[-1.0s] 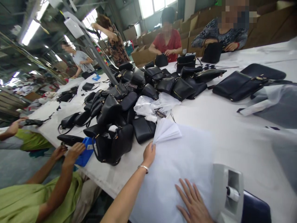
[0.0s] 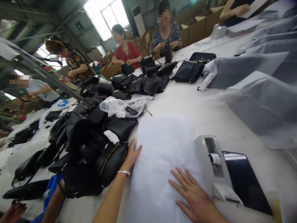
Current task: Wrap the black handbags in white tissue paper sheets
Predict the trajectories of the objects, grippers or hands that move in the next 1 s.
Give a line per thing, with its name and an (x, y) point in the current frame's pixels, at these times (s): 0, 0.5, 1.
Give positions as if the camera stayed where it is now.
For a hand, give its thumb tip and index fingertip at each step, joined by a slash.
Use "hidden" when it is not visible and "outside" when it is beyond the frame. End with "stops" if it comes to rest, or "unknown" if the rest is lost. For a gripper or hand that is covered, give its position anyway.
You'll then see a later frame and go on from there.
stack of white tissue paper: (165, 168) (158, 202) (155, 206)
left hand: (139, 145)/(134, 137) (138, 173)/(138, 160) (133, 208)/(132, 189)
right hand: (178, 201)/(169, 182) outside/(167, 211) outside

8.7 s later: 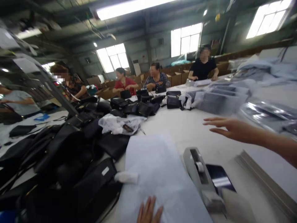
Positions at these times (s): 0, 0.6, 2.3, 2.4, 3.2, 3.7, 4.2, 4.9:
stack of white tissue paper: (155, 180) (158, 222) outside stops
black handbag with tag: (95, 186) (95, 186) (102, 195) (105, 190) (105, 181) (131, 200) (145, 195) (153, 200)
left hand: outside/(163, 204) outside/(141, 222) (94, 181)/(89, 171) (93, 179)/(89, 171) outside/(82, 192) outside/(104, 219) outside/(108, 203) (116, 216)/(116, 199)
right hand: (211, 132)/(203, 126) outside (99, 218)/(102, 215) unknown

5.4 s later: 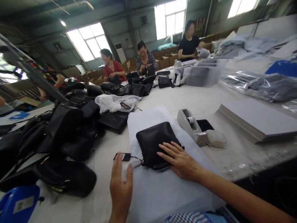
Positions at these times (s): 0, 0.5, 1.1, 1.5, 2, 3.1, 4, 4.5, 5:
stack of white tissue paper: (169, 173) (167, 169) (169, 177) (166, 150) stops
black handbag with tag: (158, 145) (160, 148) (160, 148) (163, 151) (161, 150) (165, 147) stops
small white plastic tray: (216, 138) (216, 138) (216, 138) (216, 138) (216, 136) (250, 136) (246, 147) (235, 153) (240, 156)
yellow sponge: hidden hidden hidden hidden hidden (227, 139) (247, 142) (235, 149) (239, 152)
left hand: (128, 165)/(119, 154) (147, 192)/(136, 177) (144, 204)/(135, 187) (166, 165)/(163, 147) (165, 159)/(165, 145) (214, 154)/(221, 149) (237, 139)/(240, 131) (221, 145)/(231, 140) (226, 154)/(234, 154)
right hand: (173, 160)/(159, 152) (206, 170)/(206, 156) (219, 177)/(212, 165) (191, 151)/(181, 145) (220, 143)/(221, 132) (261, 135)/(245, 134) (250, 146)/(233, 142) (245, 147)/(229, 146) (238, 163)/(238, 152)

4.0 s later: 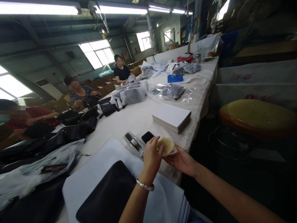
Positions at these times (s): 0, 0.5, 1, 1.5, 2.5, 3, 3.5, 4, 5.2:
white tissue paper sheet: hidden hidden hidden hidden (100, 171) (102, 173) (95, 174) (83, 186) (94, 181)
black handbag with tag: (108, 197) (108, 197) (108, 197) (108, 197) (106, 213) (106, 205) (104, 210) outside outside
small white plastic tray: (167, 149) (166, 157) (169, 156) (168, 156) (167, 161) stops
yellow sponge: (165, 146) (165, 154) (169, 154) (167, 155) (166, 159) stops
left hand: (162, 145)/(161, 137) (158, 155)/(162, 145) (164, 160)/(169, 154) (144, 174)/(155, 162) (113, 211)/(108, 193) (117, 207)/(110, 193) (114, 211)/(107, 195) (67, 197)/(62, 181) (53, 222)/(59, 210)
right hand: (171, 143)/(164, 146) (170, 147)/(165, 150) (173, 161)/(170, 151) (171, 165)/(166, 155) (101, 159)/(99, 159) (102, 159)/(102, 159) (95, 159)/(95, 158) (91, 176)/(86, 181) (109, 147)/(112, 146)

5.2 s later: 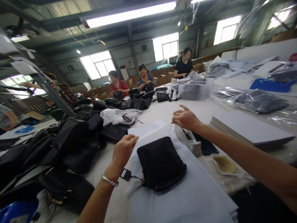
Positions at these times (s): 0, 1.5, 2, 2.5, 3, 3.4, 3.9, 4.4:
white tissue paper sheet: (158, 136) (155, 134) (155, 134) (157, 132) (154, 147) (159, 151) (157, 154) (155, 155)
left hand: (136, 142)/(139, 138) (133, 139)/(135, 137) (131, 140)/(133, 137) (129, 141)/(131, 139) (138, 158)/(142, 154) (134, 166)/(143, 154) (126, 172)/(135, 162) (126, 174)/(135, 165)

